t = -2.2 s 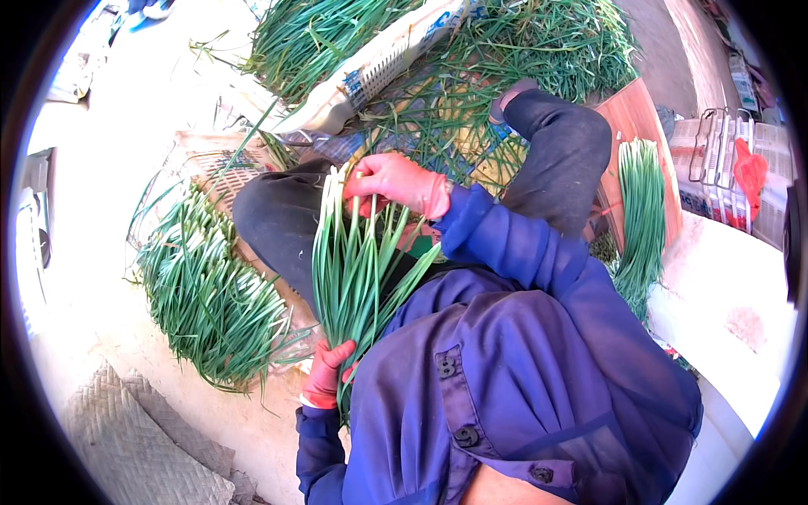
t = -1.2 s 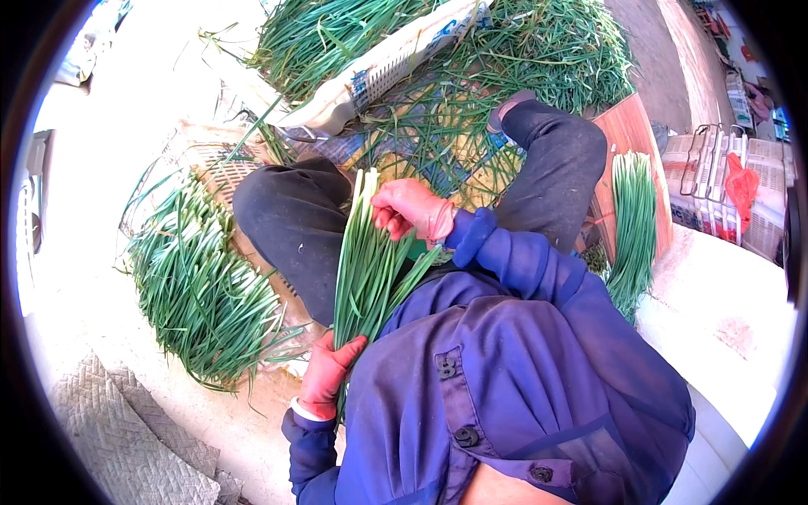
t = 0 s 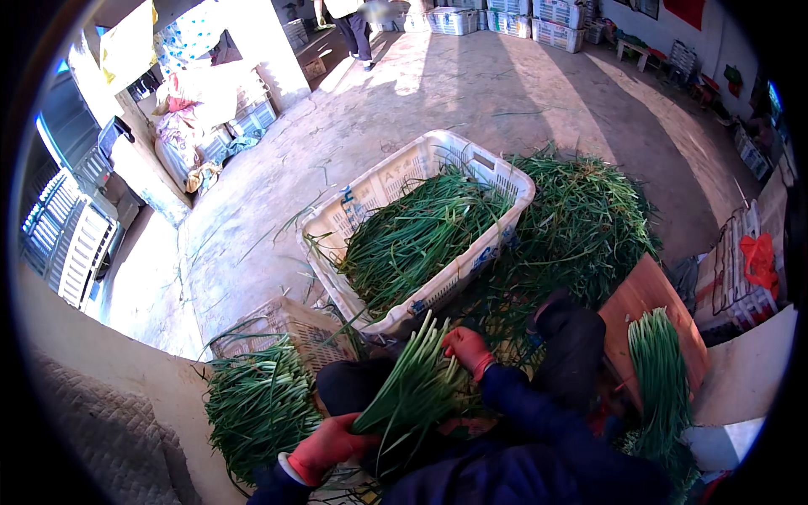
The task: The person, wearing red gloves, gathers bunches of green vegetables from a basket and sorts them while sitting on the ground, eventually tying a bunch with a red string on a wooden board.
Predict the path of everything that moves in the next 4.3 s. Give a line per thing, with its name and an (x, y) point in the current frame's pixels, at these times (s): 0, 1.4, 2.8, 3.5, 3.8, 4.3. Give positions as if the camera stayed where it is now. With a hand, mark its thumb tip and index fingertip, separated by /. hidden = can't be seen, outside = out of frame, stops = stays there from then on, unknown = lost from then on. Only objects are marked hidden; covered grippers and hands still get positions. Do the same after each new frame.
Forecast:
bunch of green garlic chives: (410, 385) (391, 414) (397, 425) (396, 428) (402, 427) (404, 428)
left hand: (379, 437)/(379, 421) (360, 469)/(362, 438) (360, 470)/(370, 437) (365, 473)/(366, 440) (371, 480)/(368, 447) (373, 478)/(366, 447)
right hand: (447, 335)/(445, 341) (530, 253)/(531, 246) (397, 397)/(405, 399) (390, 395)/(392, 392) (413, 460)/(421, 467) (404, 362)/(395, 359)

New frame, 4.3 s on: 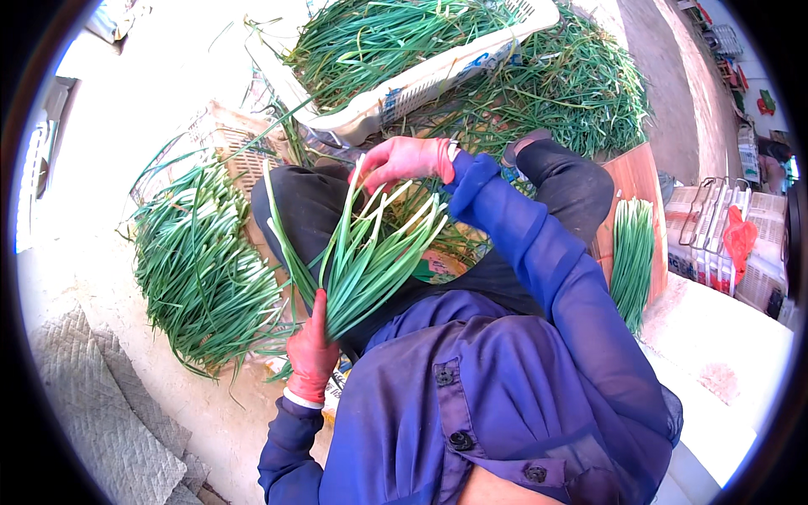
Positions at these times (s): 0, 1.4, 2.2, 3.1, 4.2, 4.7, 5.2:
bunch of green garlic chives: (362, 263) (359, 272) (365, 261) (383, 271) (385, 278) (386, 276) (392, 276)
left hand: (328, 330)/(319, 291) (337, 332)/(320, 287) (349, 337)/(328, 289) (365, 252)/(358, 243) (394, 241)/(405, 234) (385, 234)/(399, 238) (396, 236)/(413, 239)
right hand: (369, 175)/(357, 172) (362, 261)/(366, 255) (381, 159)/(369, 148) (362, 163)/(344, 154) (403, 228)/(411, 229) (396, 238)/(407, 245) (416, 202)/(414, 169)

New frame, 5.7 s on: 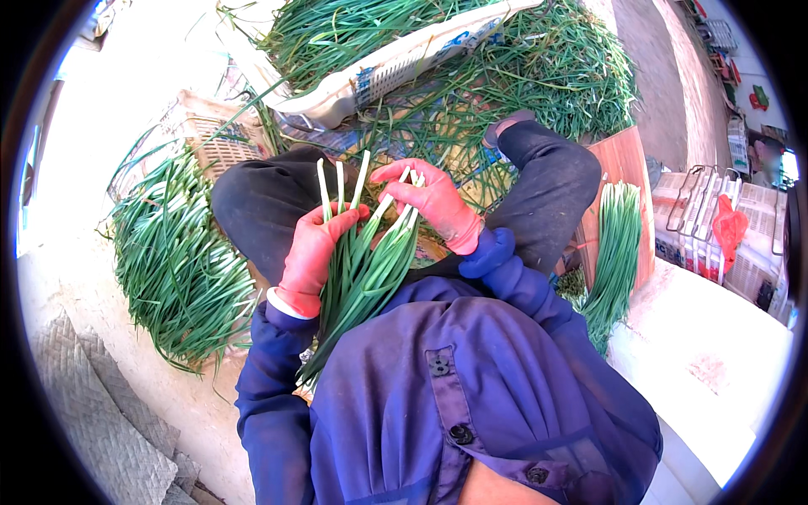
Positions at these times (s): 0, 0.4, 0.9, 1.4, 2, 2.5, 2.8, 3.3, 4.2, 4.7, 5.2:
bunch of green garlic chives: (366, 271) (367, 277) (366, 281) (366, 274) (370, 275) (363, 260) (365, 267) (352, 252) (445, 36) (531, 229) (520, 259)
left hand: (357, 215)/(365, 209) (380, 253)/(393, 229) (378, 253)/(387, 238) (370, 249)/(380, 234) (378, 249)/(378, 230) (366, 239)/(373, 212) (376, 236)/(395, 234) (388, 186)/(396, 188) outside (524, 130)/(543, 97) (534, 176)/(549, 176)
right hand: (390, 190)/(380, 175) (384, 197)/(376, 171) (380, 234)/(385, 227) (424, 240)/(422, 242) (388, 240)/(391, 233) (422, 190)/(410, 168) (367, 186)/(353, 149) (361, 149)/(353, 117) (418, 95)/(471, 30) (532, 266)/(483, 238) (522, 141)/(511, 111)

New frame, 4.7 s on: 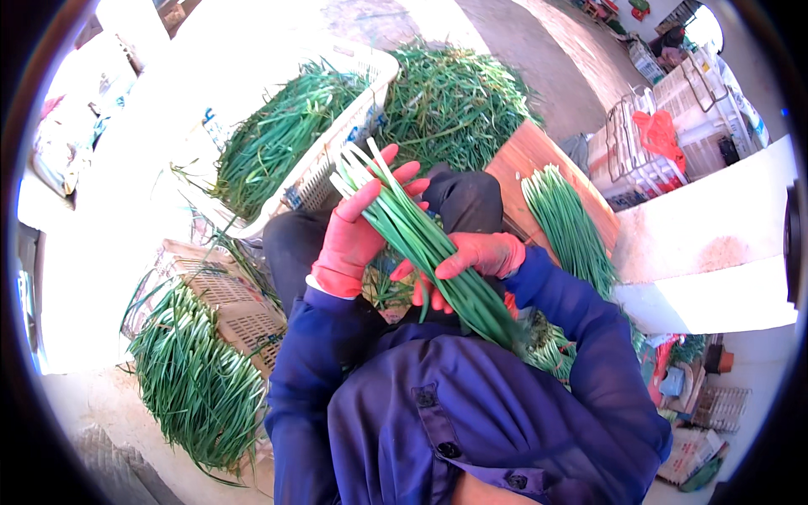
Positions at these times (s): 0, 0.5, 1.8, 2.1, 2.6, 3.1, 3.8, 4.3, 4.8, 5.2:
bunch of green garlic chives: (427, 246) (446, 276) (447, 287) (443, 287) (445, 286) (446, 291) (444, 295) (443, 286) (364, 199) (306, 176)
left hand: (373, 182)/(393, 151) (421, 209)/(439, 203) (409, 211)/(429, 211) (408, 201)/(434, 209) (411, 222)/(430, 208) (420, 216)/(437, 213) (422, 220)/(437, 222) (416, 211)/(425, 214) (328, 123)/(344, 134) (246, 107)/(264, 111)
right hand: (438, 271)/(404, 274) (396, 190)/(387, 174) (381, 196)/(382, 186) (418, 249)/(425, 243) (429, 247)/(435, 242) (425, 272)/(429, 269) (411, 255)/(421, 253) (425, 253)/(434, 225) (367, 207)/(393, 136) (384, 224)/(403, 174)

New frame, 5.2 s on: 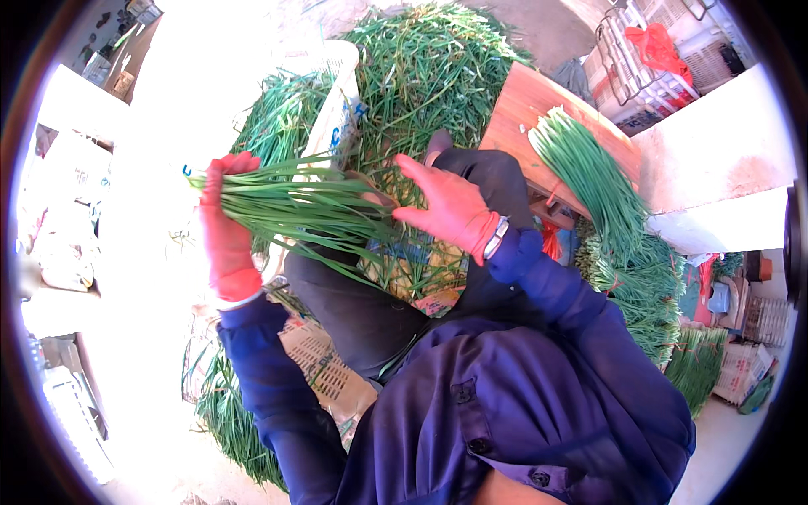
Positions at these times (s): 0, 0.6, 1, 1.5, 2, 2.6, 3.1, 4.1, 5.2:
bunch of green garlic chives: (300, 206) (432, 215) (612, 182) (583, 157) (572, 161) (578, 157) stops
left hand: (211, 164)/(231, 157) (334, 143)/(352, 135) (431, 116)/(442, 117) (544, 157)/(528, 149) (551, 180)/(546, 182) (548, 138)/(551, 134) (551, 135)/(558, 131) (557, 153)/(551, 150) (543, 138)/(547, 137)
right hand: (398, 227)/(402, 167) (468, 241)/(471, 218) (619, 224)/(624, 220) (589, 180)/(599, 175) (577, 182)/(586, 178) (578, 178)/(591, 176) (573, 176)/(589, 174) (577, 171)/(584, 174) (579, 173)/(583, 177)

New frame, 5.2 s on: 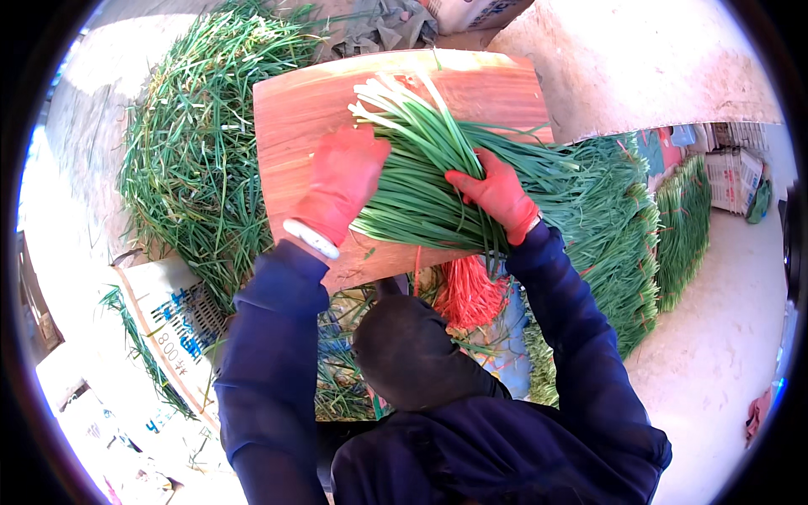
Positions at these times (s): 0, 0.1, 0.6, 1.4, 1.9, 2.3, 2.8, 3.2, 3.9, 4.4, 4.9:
bunch of green garlic chives: (439, 136) (441, 133) (441, 133) (438, 133) (461, 130) (462, 132) (456, 134) (489, 136) (442, 174) (445, 195) (455, 183)
large bundle of trimmed garlic chives: (429, 205) (429, 205) (429, 205) (429, 205) (429, 205) (429, 205) (429, 205) (429, 205) (438, 195) (445, 205) (455, 193)
red string: (418, 261) (418, 261) (418, 261) (418, 261) (418, 261) (418, 261) (418, 261) (418, 261) (418, 261) (420, 253) (416, 233)
left hand: (367, 161)/(373, 155) (369, 156)/(374, 151) (377, 147)/(380, 148) (145, 249)/(149, 257) (349, 154)/(353, 145) (331, 157)/(336, 144) (344, 152)/(354, 148) (164, 156)/(168, 144) (404, 241)/(418, 156) (404, 223)/(417, 153) (397, 202)/(404, 142)
right hand: (448, 175)/(459, 159) (448, 171)/(458, 157) (447, 171)/(459, 154) (446, 166)/(461, 147) (464, 172)/(479, 150) (465, 174)/(479, 153) (461, 175)/(476, 155) (475, 171)/(490, 148) (445, 199)/(446, 151) (419, 157)/(415, 153) (416, 261)/(410, 252)

